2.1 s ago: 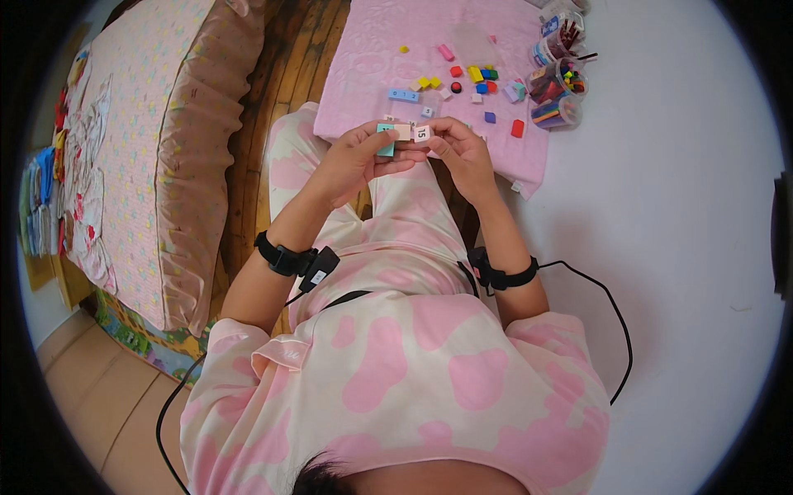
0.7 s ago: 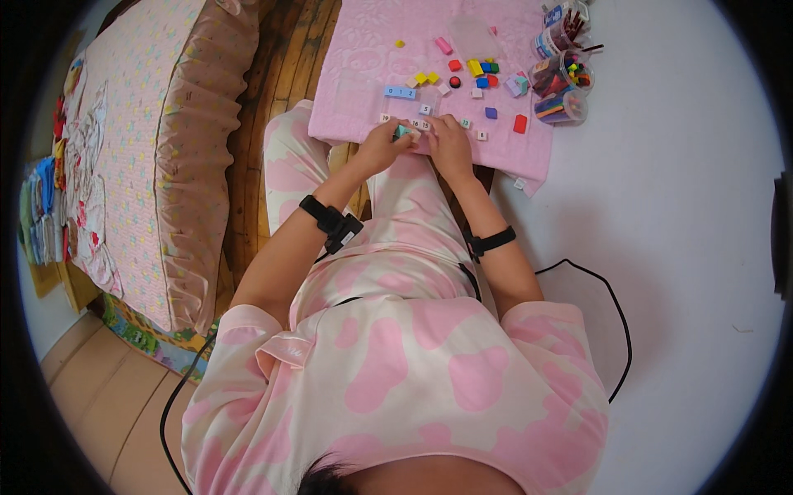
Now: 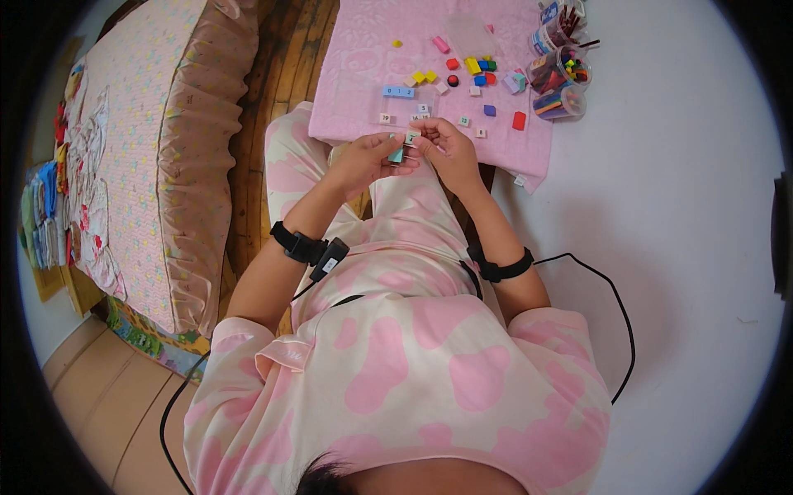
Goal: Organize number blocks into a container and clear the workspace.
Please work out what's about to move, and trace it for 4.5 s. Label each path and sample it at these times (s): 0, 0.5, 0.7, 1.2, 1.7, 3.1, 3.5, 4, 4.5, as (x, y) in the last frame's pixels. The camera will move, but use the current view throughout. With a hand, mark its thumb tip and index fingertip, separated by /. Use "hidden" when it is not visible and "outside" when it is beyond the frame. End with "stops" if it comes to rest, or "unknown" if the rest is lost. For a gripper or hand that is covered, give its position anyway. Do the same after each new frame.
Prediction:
pale green number block 14: (411, 139) (407, 145) (408, 145) (422, 143) hidden (427, 114) stops
light teal number block 9: (395, 156) (383, 154) (382, 154) (379, 159) hidden (391, 152) (399, 146) (410, 138) (409, 144)
left hand: (401, 139)/(414, 145) (405, 156)/(406, 141) (403, 153)/(406, 140) (404, 159)/(401, 150) (407, 148)/(422, 122) (384, 130)/(408, 127) (390, 134)/(404, 122) (402, 144)/(406, 133) (397, 135)/(407, 149)
right hand: (418, 144)/(415, 128) (411, 153)/(413, 139) (408, 161)/(414, 138) (421, 151)/(427, 138) (438, 123)/(422, 111) (429, 139)/(424, 126) (397, 158)/(405, 132) (411, 149)/(414, 127) (408, 158)/(408, 128)

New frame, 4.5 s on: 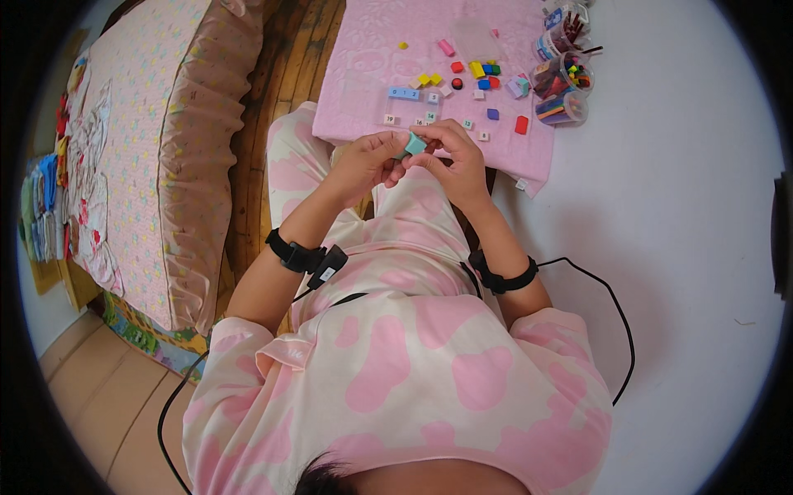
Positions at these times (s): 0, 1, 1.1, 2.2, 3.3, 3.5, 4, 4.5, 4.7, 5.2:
teal number block 11: (398, 146) (398, 160) (400, 161) (456, 150) (446, 149) (445, 146) (425, 138) (438, 160) (450, 137) (455, 130)
light teal number block 9: (415, 145) (423, 160) (426, 161) (494, 137) (480, 138) stops
pale green number block 13: (467, 125) (467, 125) (467, 125) (467, 125) (467, 125) (467, 125) (460, 130) (473, 152) (494, 133) (498, 126)
left hand: (404, 136)/(413, 150) (420, 172)/(425, 151) (422, 172)/(427, 152) (461, 160)/(464, 143) (448, 153)/(452, 146) (443, 149)/(447, 139) (427, 149)/(431, 135) (443, 175)/(443, 158) (452, 152)/(457, 134) (464, 124)/(466, 118)
right hand: (414, 158)/(415, 129) (424, 164)/(423, 152) (426, 164)/(425, 154) (493, 145)/(496, 133) (471, 150)/(476, 134) (466, 141)/(471, 126) (456, 140)/(460, 125) (466, 159)/(473, 147) (486, 139)/(494, 128) (492, 132)/(498, 119)

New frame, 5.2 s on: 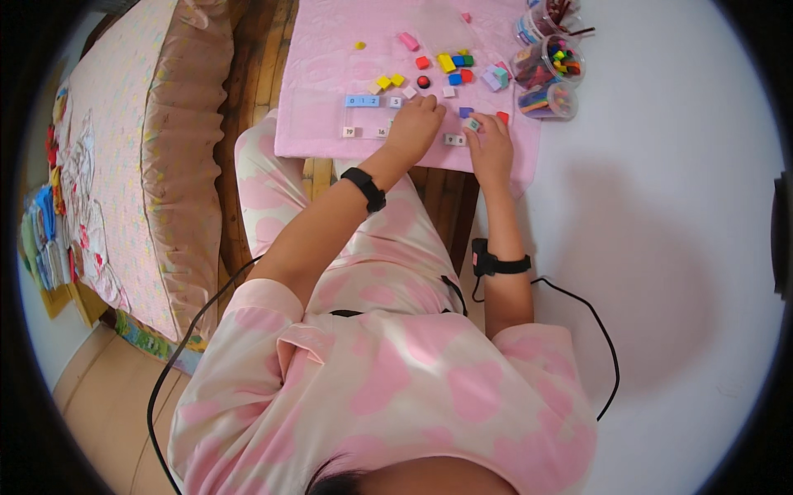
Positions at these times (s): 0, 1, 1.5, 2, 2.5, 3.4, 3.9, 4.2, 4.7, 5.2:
teal number block 11: (423, 136) (433, 120) stops
pale green number block 13: (473, 125) (415, 122) (384, 123) stops
light teal number block 7: (501, 74) (501, 74) (501, 74) (501, 74) (490, 83) (414, 153) (367, 171) (363, 199) (417, 147) (444, 94)
teal number block 10: hidden hidden hidden hidden (487, 91) (403, 167) (347, 180) (348, 206) (358, 184) (358, 177)
lavender number block 17: (489, 78) (489, 78) (489, 78) (489, 78) (476, 79) (389, 153) (332, 171) (339, 190) (348, 173) (350, 165)
lavender number block: (494, 84) (494, 84) (494, 84) (494, 84) (482, 87) (377, 161) (318, 181) (325, 196) (340, 184) (341, 176)
left hand: (436, 125)/(438, 118) (376, 171)/(389, 147) (382, 160)/(394, 142) (395, 150)/(406, 132) (402, 142)/(411, 124) (396, 165)/(407, 133) (343, 181)/(355, 147) (353, 192)/(361, 177) (346, 169)/(358, 164) (348, 163)/(356, 158)
right hand: (467, 132)/(473, 117) (394, 130)/(388, 112) (472, 127)/(469, 116) (459, 110)/(465, 93) (472, 91)/(484, 72) (406, 159)/(398, 132) (374, 186)/(360, 153) (374, 206)/(358, 183) (416, 159)/(420, 143) (448, 102)/(453, 88)

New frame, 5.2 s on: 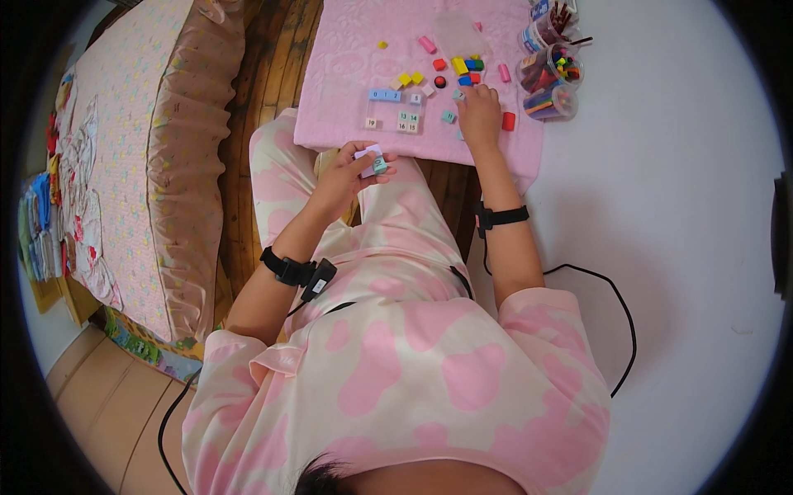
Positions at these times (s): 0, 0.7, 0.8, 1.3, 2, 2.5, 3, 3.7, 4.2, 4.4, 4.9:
light teal number block 7: (457, 94) (451, 98) (454, 98) (500, 138) (488, 139) (486, 136) (479, 138) stops
pale pink number block: (463, 91) (463, 91) (463, 91) (463, 91) (463, 91) (463, 91) (463, 91) (461, 109) (503, 132) (492, 131) (448, 127)
right hand: (460, 102)/(465, 89) (461, 103)/(452, 89) (458, 102)/(451, 88) (498, 141)/(504, 128) (484, 147)/(487, 133) (483, 144)/(485, 129) (479, 123)/(475, 103) (460, 117)/(466, 103) (496, 137)/(505, 126) (486, 139)/(495, 127) (442, 132)/(452, 124)

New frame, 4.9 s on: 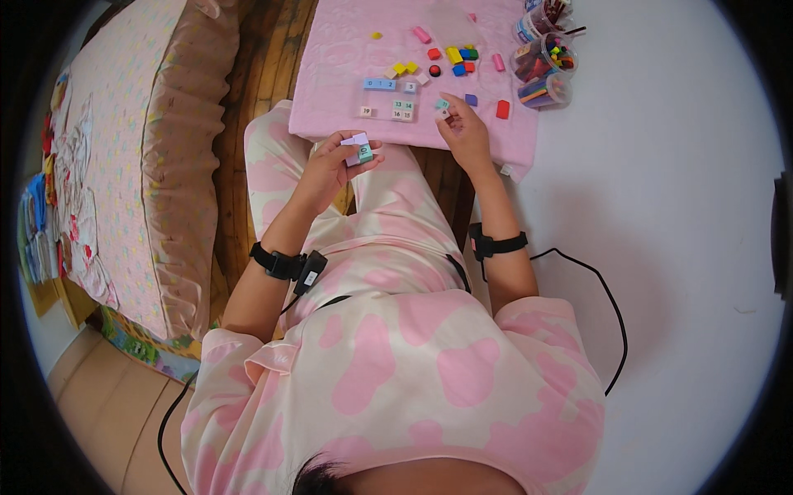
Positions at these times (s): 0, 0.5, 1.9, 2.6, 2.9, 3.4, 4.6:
teal number block 10: (364, 153) (361, 154) (366, 148) (367, 144) (377, 144) (376, 151) (402, 145)
lavender number block 17: (359, 140) (357, 140) (364, 137) (365, 131) (375, 130) (365, 142) (369, 149)
lavender number block: (349, 150) (347, 150) (355, 144) (355, 142) (363, 140) (362, 156) (362, 161)
pale pink number block: (444, 115) (438, 110) (407, 94) stops
left hand: (355, 144)/(364, 136) (350, 145)/(361, 136) (360, 139)/(367, 132) (354, 135)/(368, 129) (358, 137)/(379, 121) (363, 140)/(369, 132) (368, 149)/(374, 147)
right hand: (438, 120)/(448, 112) (430, 116)/(437, 103) (401, 100)/(407, 88) (399, 129)/(396, 110) (384, 158)/(377, 122) (379, 162)/(379, 143) (398, 159)/(401, 141)

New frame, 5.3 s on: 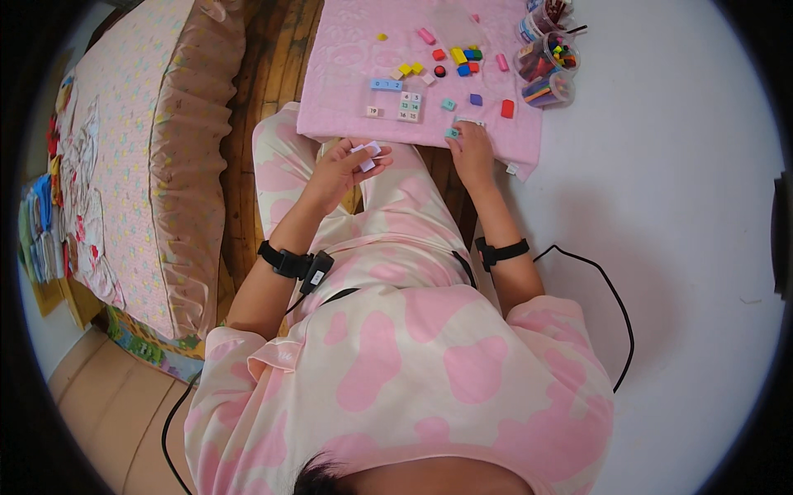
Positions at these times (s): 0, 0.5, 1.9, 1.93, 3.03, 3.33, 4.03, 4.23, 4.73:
lavender number block 17: (373, 148) (377, 148) (389, 143) (389, 143) (380, 153) (385, 168) (389, 110) stops
lavender number block: (365, 161) (369, 160) (359, 144) (358, 144) (363, 158) (363, 167) (343, 150) hidden hidden
left hand: (370, 148)/(375, 148) (375, 147)/(380, 147) (379, 145)/(378, 134) (379, 145)/(378, 134) (384, 169)/(379, 153) (383, 176)/(375, 159) (340, 147)/(352, 135) (355, 148)/(363, 125) (367, 136)/(380, 110)
right hand: (449, 141)/(455, 127) (456, 141)/(462, 128) (391, 153)/(394, 136) (390, 156)/(393, 135) (392, 156)/(387, 140) (392, 177)/(379, 160) (391, 120)/(393, 106) (393, 121)/(395, 109) (396, 126)/(394, 113)

